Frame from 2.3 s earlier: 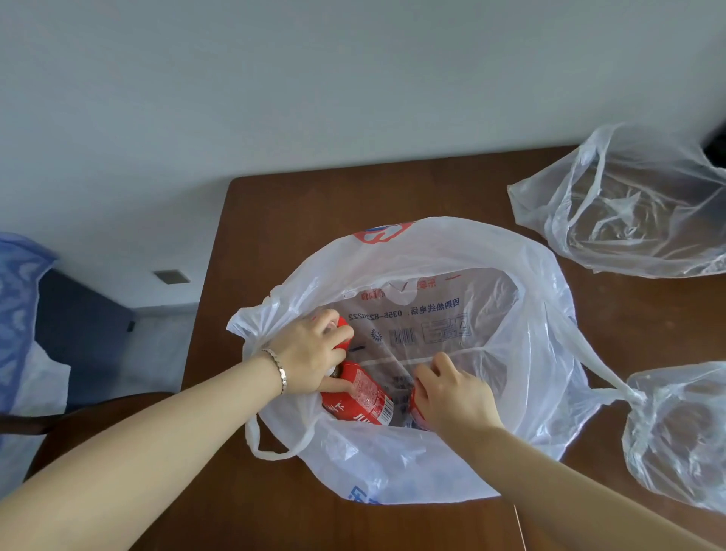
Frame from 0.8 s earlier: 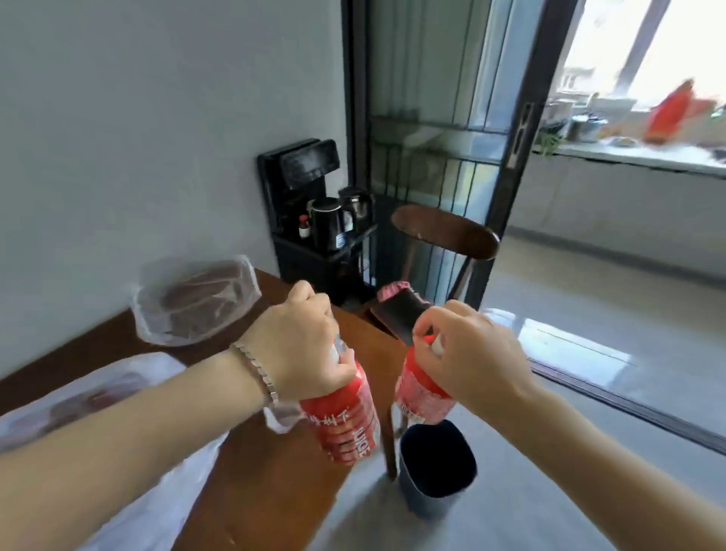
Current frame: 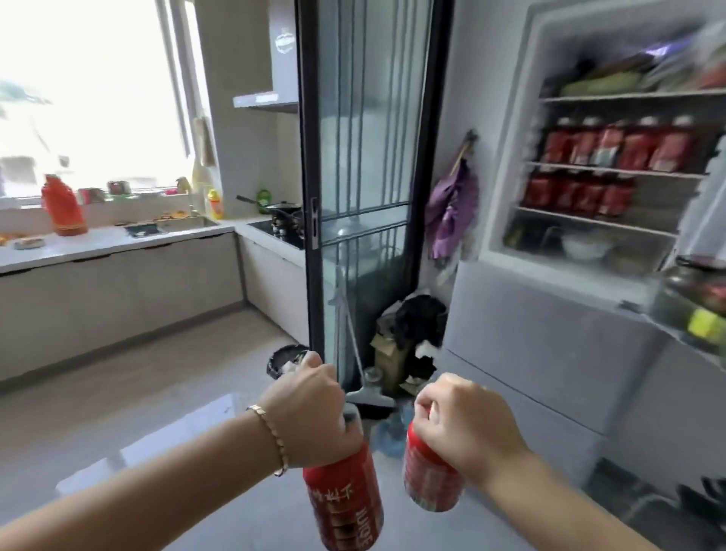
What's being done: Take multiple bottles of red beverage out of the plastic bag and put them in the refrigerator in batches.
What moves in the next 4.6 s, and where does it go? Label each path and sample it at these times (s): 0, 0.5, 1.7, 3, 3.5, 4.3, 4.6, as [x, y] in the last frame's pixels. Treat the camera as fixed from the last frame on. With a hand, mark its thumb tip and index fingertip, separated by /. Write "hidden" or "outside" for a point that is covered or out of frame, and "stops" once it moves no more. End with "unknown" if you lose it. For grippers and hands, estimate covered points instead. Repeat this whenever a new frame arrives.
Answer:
red juice bottle with white cap: [432, 468] [552, 274] [603, 197] [573, 192] [562, 172] stops
red juice bottle with white cap: [344, 492] [494, 280] [550, 201] [545, 203] [549, 204] [568, 195] [583, 199]
red juice bottle with white cap: hidden [471, 256] hidden hidden hidden [609, 202] [611, 201]
left hand: [367, 416]/[334, 418] [514, 238]/[490, 239] [566, 177]/[551, 181] [559, 173]/[545, 179] [558, 173]/[547, 180] [582, 178]/[578, 178] [602, 172]/[600, 177]
right hand: [414, 397]/[407, 397] [563, 244]/[561, 248] [604, 185]/[633, 185] [565, 186]/[590, 176] [561, 187]/[570, 173] [592, 204]/[618, 185] [592, 201]/[621, 184]

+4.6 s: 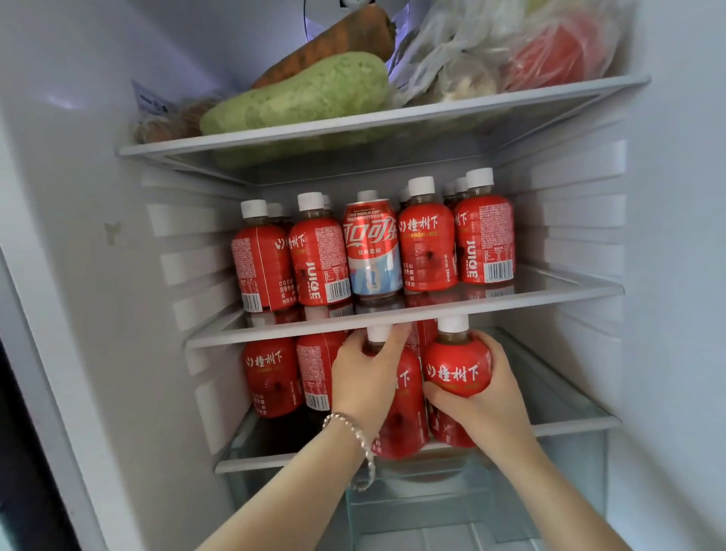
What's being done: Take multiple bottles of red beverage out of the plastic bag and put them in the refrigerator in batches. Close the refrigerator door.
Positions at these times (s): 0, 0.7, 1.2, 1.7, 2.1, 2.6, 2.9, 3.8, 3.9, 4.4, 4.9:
red juice bottle with white cap: [397, 400] [375, 357] [377, 360] [377, 360] [377, 360] [377, 360] [377, 360] hidden hidden hidden hidden
red juice bottle with white cap: [457, 381] [425, 350] [429, 350] [429, 350] [429, 350] [429, 350] [429, 350] hidden hidden hidden hidden
refrigerator door with magnets: hidden hidden hidden outside outside outside outside [516, 417] [475, 374] [416, 287] [382, 278]
left hand: [406, 317]/[402, 325] [352, 383]/[329, 326] [344, 422]/[325, 376] outside unknown
right hand: [415, 389]/[455, 333] [363, 370]/[453, 328] [411, 413]/[435, 353] outside unknown

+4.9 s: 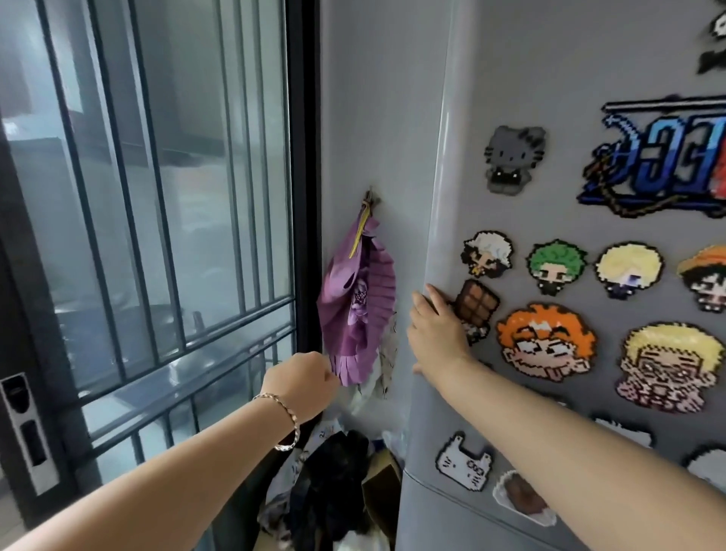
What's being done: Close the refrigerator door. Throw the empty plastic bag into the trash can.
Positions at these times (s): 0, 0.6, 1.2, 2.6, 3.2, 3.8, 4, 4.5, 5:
left hand: [323, 366]/[316, 384] outside unknown
right hand: [410, 351]/[408, 313] [177, 494]/[208, 474] unknown

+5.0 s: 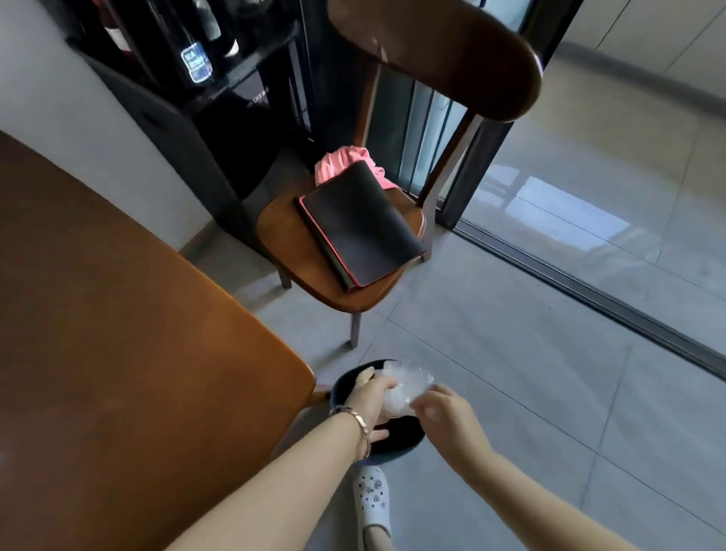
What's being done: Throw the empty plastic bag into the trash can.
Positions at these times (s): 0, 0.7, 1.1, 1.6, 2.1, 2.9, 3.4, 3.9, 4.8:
small clear plastic bag: [403, 386] [379, 418] [379, 418] [379, 418] hidden hidden hidden hidden hidden
left hand: [393, 380]/[384, 372] [359, 399]/[365, 400] [281, 375]/[299, 383] outside outside unknown
right hand: [421, 406]/[410, 409] [403, 402]/[398, 386] [332, 360]/[324, 350] outside outside unknown

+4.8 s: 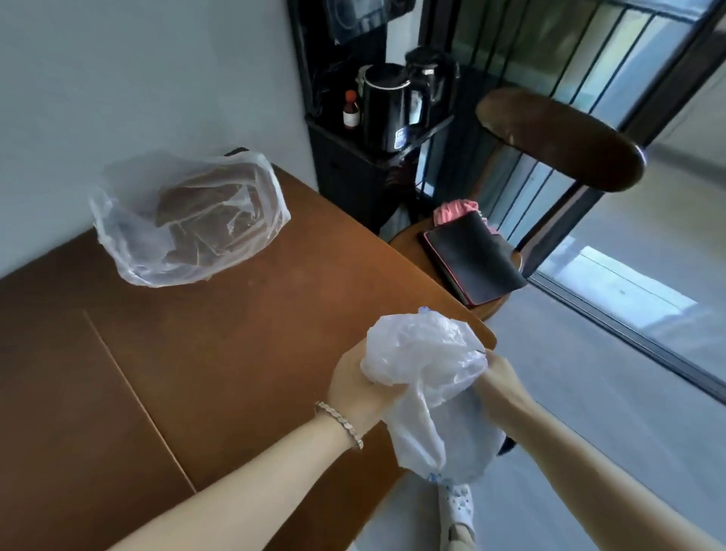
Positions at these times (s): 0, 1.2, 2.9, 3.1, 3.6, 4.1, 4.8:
large white printed shopping bag: [431, 389] [475, 407] hidden hidden [471, 417] stops
wide clear plastic bag: [189, 219] [189, 219] [189, 219] [198, 207] [317, 297] [573, 377] [681, 495]
left hand: [411, 358]/[405, 364] [462, 412]/[464, 404] [164, 279]/[162, 262] [173, 258]/[180, 247] [335, 278]/[338, 274] [608, 346]/[597, 335] outside/[681, 408]
right hand: [446, 363]/[444, 367] [483, 412]/[487, 405] [344, 285]/[331, 291] [325, 282]/[323, 256] [334, 298]/[319, 267] [601, 345]/[580, 338] [660, 507]/[670, 503]

